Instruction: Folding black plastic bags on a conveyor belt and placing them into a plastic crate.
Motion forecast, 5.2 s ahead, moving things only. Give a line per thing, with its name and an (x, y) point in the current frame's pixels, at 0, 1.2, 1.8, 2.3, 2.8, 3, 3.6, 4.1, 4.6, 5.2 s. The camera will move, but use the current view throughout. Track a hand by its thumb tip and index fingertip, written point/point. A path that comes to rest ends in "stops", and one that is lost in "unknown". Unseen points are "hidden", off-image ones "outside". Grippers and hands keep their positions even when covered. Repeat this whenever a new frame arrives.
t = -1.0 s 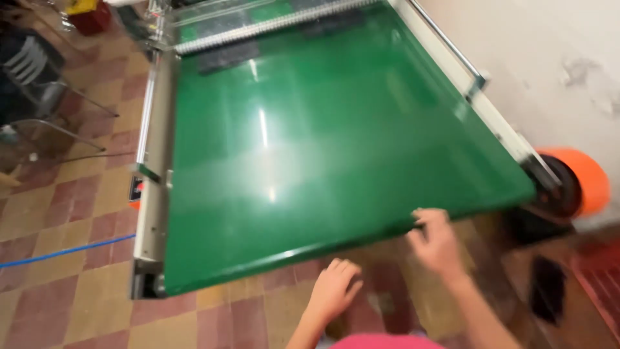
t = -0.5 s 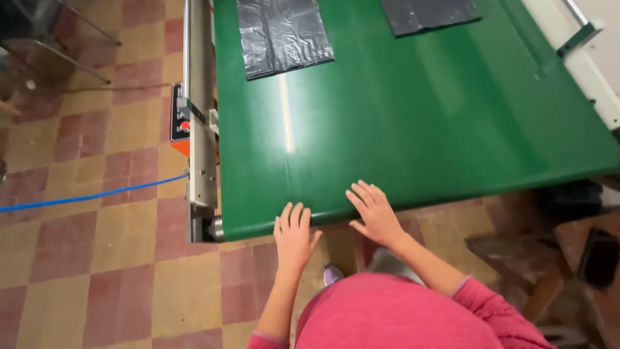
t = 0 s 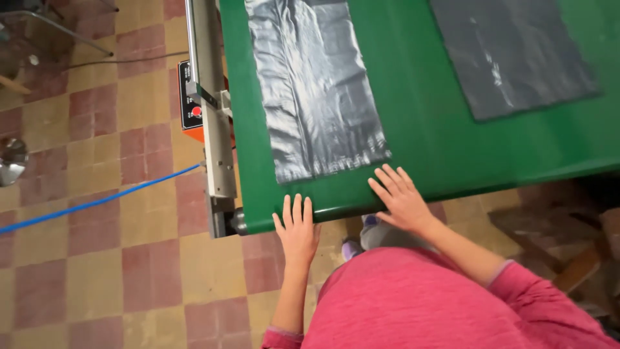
black plastic bag: (315, 87) (346, 49) (322, 99) (340, 120) (360, 136) (362, 134) (357, 137) stops
black plastic bag: (513, 53) (513, 53) (513, 53) (513, 53) (513, 53) (513, 53) outside outside outside outside
left hand: (321, 224)/(308, 198) (272, 78)/(263, 73) (247, 128)/(276, 122) (310, 177)/(308, 177) (337, 136)/(325, 137) (340, 125)/(328, 127) (515, 186)/(523, 166) (496, 104)/(489, 106) (431, 44)/(420, 40) (414, 88)/(436, 87)
right hand: (378, 213)/(372, 177) (348, 61)/(347, 50) (368, 140)/(364, 135) (336, 175)/(324, 159) (374, 154)/(369, 151) (376, 151)/(375, 152) (574, 177)/(593, 136) (609, 95)/(607, 87) (501, 30)/(505, 12) (566, 85)/(568, 76)

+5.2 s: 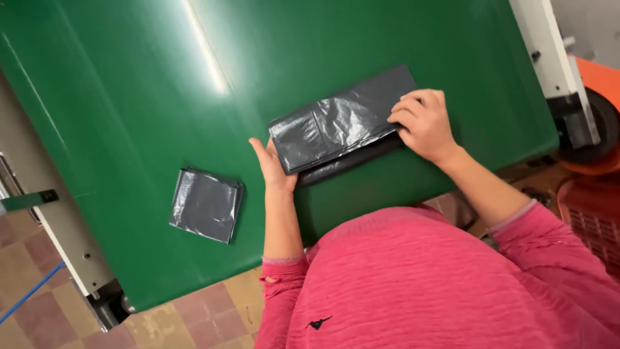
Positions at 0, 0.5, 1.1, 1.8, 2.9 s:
black plastic bag: (344, 121) (351, 136) (394, 132) (422, 133) (244, 173)
left hand: (252, 138)/(285, 121) (316, 193)/(305, 178) (366, 136)/(367, 154) (371, 143)/(360, 136) (213, 183)/(193, 175)
right hand: (398, 123)/(394, 119) (402, 155)/(399, 155) (400, 178)/(393, 174) (410, 166)/(409, 148) (240, 199)/(248, 172)

